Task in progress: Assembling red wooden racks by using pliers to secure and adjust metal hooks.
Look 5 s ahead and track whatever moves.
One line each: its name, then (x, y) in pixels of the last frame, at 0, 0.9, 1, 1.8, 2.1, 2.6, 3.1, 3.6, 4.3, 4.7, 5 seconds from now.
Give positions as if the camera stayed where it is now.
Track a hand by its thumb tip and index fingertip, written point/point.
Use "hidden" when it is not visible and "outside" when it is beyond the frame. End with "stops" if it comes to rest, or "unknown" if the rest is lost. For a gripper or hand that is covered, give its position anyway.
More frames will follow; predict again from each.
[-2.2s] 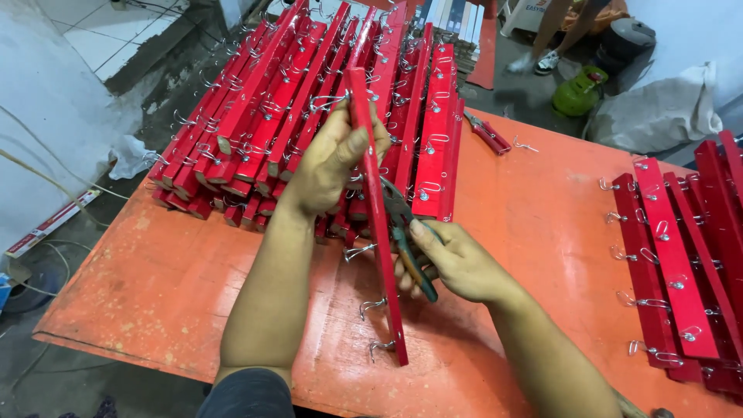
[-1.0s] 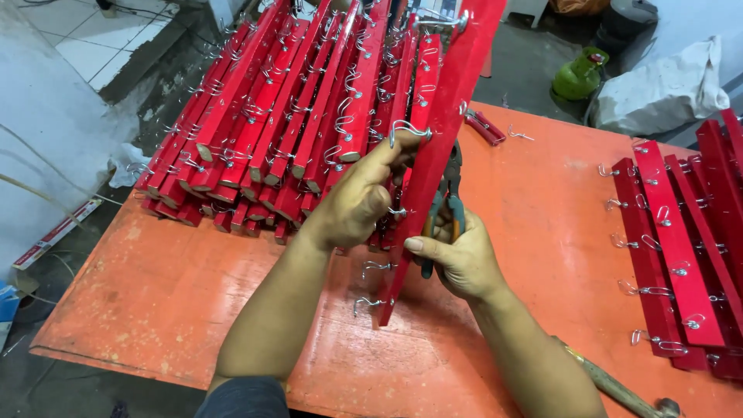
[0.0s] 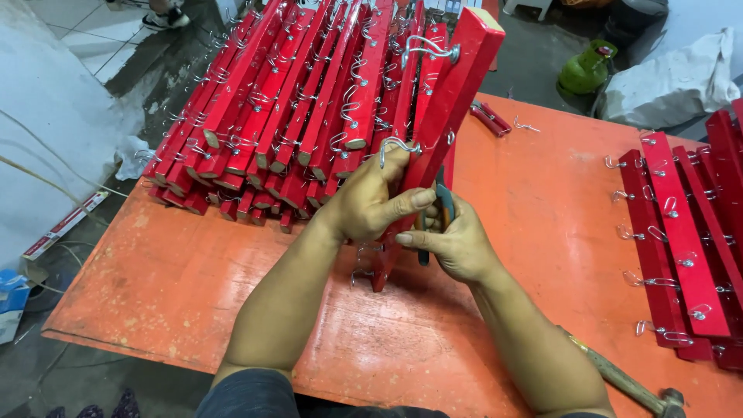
red wooden rack with metal hooks: (412, 192) (405, 195) (403, 196) (394, 165) (420, 153) (452, 151) (457, 154) (454, 156) (405, 177) stops
pliers with teal handles: (441, 209) (466, 225) (461, 226) (420, 202) (444, 191) (470, 183) (485, 174) (485, 176) (425, 197) stops
left hand: (422, 197)/(435, 152) (420, 182)/(415, 187) (421, 182)/(415, 183) (385, 113)/(421, 141) (398, 143)/(401, 85) (429, 162)/(433, 155) (434, 163)/(438, 157) (434, 165)/(436, 149) (369, 159)/(425, 132) (404, 191)/(427, 135) (401, 200)/(428, 138)
right hand: (399, 235)/(418, 210) (476, 234)/(451, 229) (471, 233)/(450, 236) (391, 233)/(401, 212) (408, 215)/(420, 202) (428, 213)/(441, 196) (428, 203)/(443, 189) (428, 202)/(442, 195) (382, 242)/(402, 232) (389, 240)/(406, 224) (384, 242)/(403, 226)

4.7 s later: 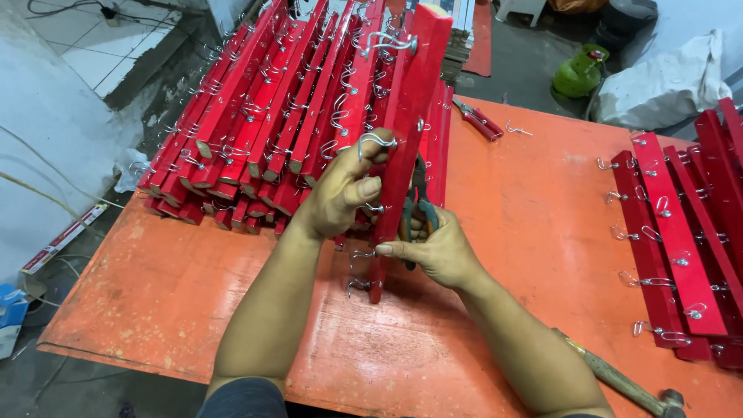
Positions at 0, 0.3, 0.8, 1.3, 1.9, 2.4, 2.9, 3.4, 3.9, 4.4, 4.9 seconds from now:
red wooden rack with metal hooks: (396, 186) (393, 186) (393, 187) (383, 185) (389, 190) (391, 187) (378, 182) (366, 175) (391, 186) (479, 169) (520, 156)
pliers with teal handles: (418, 206) (418, 205) (419, 207) (438, 209) (451, 232) (453, 230) (409, 256) (415, 248) (441, 214) (538, 190) (547, 189)
left hand: (393, 196)/(416, 140) (389, 204)/(417, 143) (400, 204)/(416, 150) (425, 194)/(392, 188) (413, 212)/(395, 203) (417, 209)/(396, 203) (401, 194)/(387, 188) (369, 152)/(378, 158) (365, 118)/(379, 130) (390, 136)/(390, 141) (442, 195)/(445, 229)
right hand: (382, 246)/(399, 229) (377, 247)/(396, 231) (389, 249)/(401, 233) (436, 217)/(435, 238) (455, 237)/(437, 240) (456, 236)/(445, 242) (419, 231)/(405, 286) (410, 246)/(410, 274) (414, 246)/(420, 226) (526, 216)/(517, 192) (592, 155)/(554, 144)

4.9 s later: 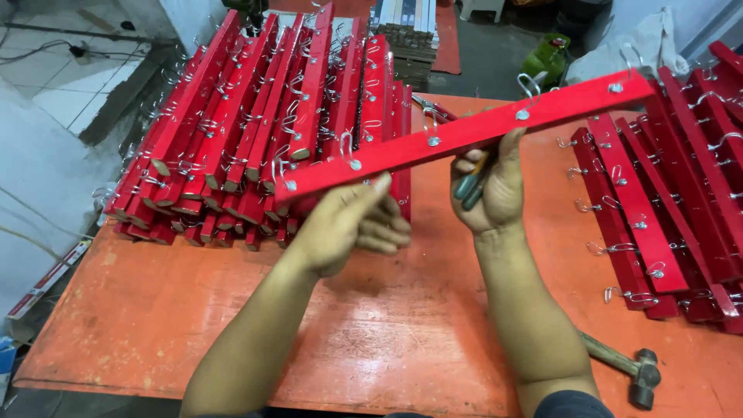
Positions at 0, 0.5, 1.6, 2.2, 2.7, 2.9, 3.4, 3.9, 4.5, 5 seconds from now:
red wooden rack with metal hooks: (459, 135) (433, 186) (321, 193) (296, 195) (296, 196) (296, 194) (297, 193) (302, 189) (331, 185) (295, 198)
pliers with teal handles: (488, 163) (471, 179) (360, 153) (371, 173) (361, 165) (359, 160) (336, 209) (350, 201) (356, 199) (349, 202)
left hand: (386, 178)/(397, 212) (337, 172)/(360, 174) (320, 176)/(309, 131) (318, 180)/(301, 146) (318, 180)/(298, 147) (319, 177)/(299, 146) (312, 170)/(295, 132) (317, 150)/(299, 118) (196, 116)/(229, 89) (156, 120)/(184, 78)
right hand: (521, 125)/(487, 119) (454, 159)/(442, 158) (338, 193)/(345, 177) (380, 190)/(373, 189) (372, 177)/(383, 188) (361, 173)/(393, 188) (341, 183)/(339, 244) (336, 233)/(349, 230) (335, 242)/(349, 229) (327, 243)/(331, 228)

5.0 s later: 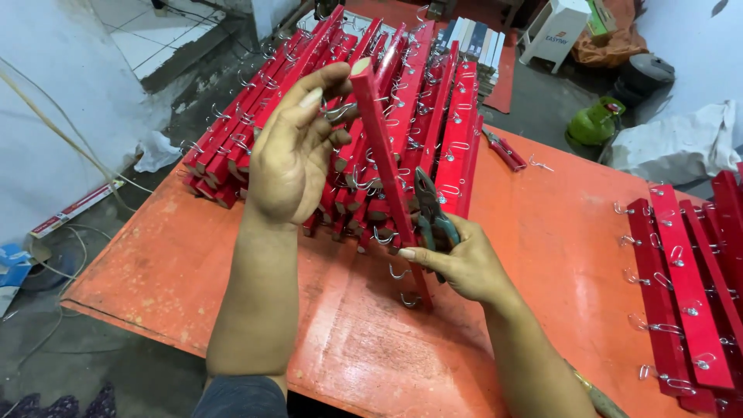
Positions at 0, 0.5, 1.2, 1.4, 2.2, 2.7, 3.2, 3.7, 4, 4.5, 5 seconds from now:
red wooden rack with metal hooks: (396, 203) (389, 204) (389, 208) (389, 209) (387, 207) (384, 205) (395, 217) (411, 210) (431, 193) (423, 199) (451, 168)
pliers with teal handles: (433, 218) (423, 220) (444, 140) (436, 130) (404, 120) (386, 165) (444, 190) (461, 229) (493, 204) (467, 209) (509, 153)
left hand: (310, 101)/(344, 68) (348, 130)/(355, 89) (364, 136)/(353, 98) (362, 135)/(348, 101) (359, 137)/(349, 98) (362, 136)/(346, 97) (381, 142)/(372, 101) (364, 145)/(367, 103) (368, 145)/(372, 114) (360, 102)/(368, 76) (360, 160)/(364, 140)
right hand: (402, 253)/(407, 238) (400, 253)/(433, 249) (459, 159)/(463, 169) (438, 138)/(438, 147) (395, 111)/(454, 142) (397, 151)/(393, 208) (440, 196)/(444, 232) (439, 278)/(483, 270) (473, 251)/(512, 246) (445, 255)/(494, 250) (501, 198)/(514, 166)

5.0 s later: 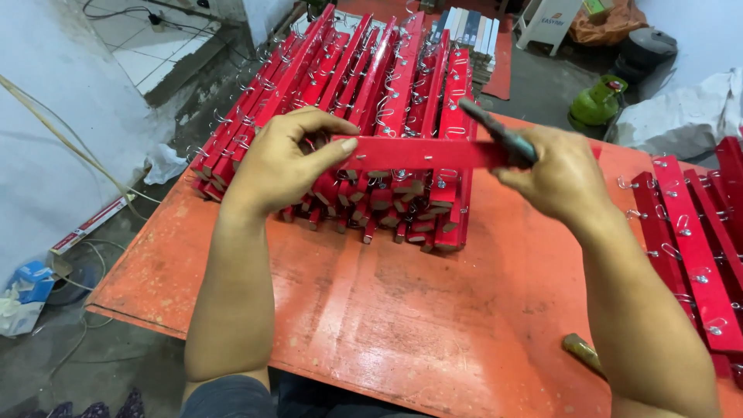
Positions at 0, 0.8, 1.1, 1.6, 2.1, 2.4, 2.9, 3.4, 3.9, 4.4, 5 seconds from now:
red wooden rack with metal hooks: (447, 154) (361, 54) (305, 49) (300, 61) (306, 59) (318, 49) (318, 49) hidden hidden hidden hidden
pliers with teal handles: (502, 135) (376, 33) (329, 40) (313, 58) (330, 71) (357, 71) (564, 180) outside outside outside outside
left hand: (355, 149)/(357, 131) (323, 115)/(299, 123) (288, 91)/(268, 102) (285, 101)/(273, 100) (277, 105)/(274, 102) (306, 85)/(294, 88) (480, 134)/(466, 141) (630, 189)/(613, 188) outside outside outside
right hand: (498, 179)/(507, 147) (360, 67)/(375, 71) (314, 68)/(331, 71) (310, 87)/(311, 85) (327, 97)/(324, 93) (346, 104)/(349, 97) (544, 206)/(545, 198) (728, 300)/(737, 293) outside outside outside

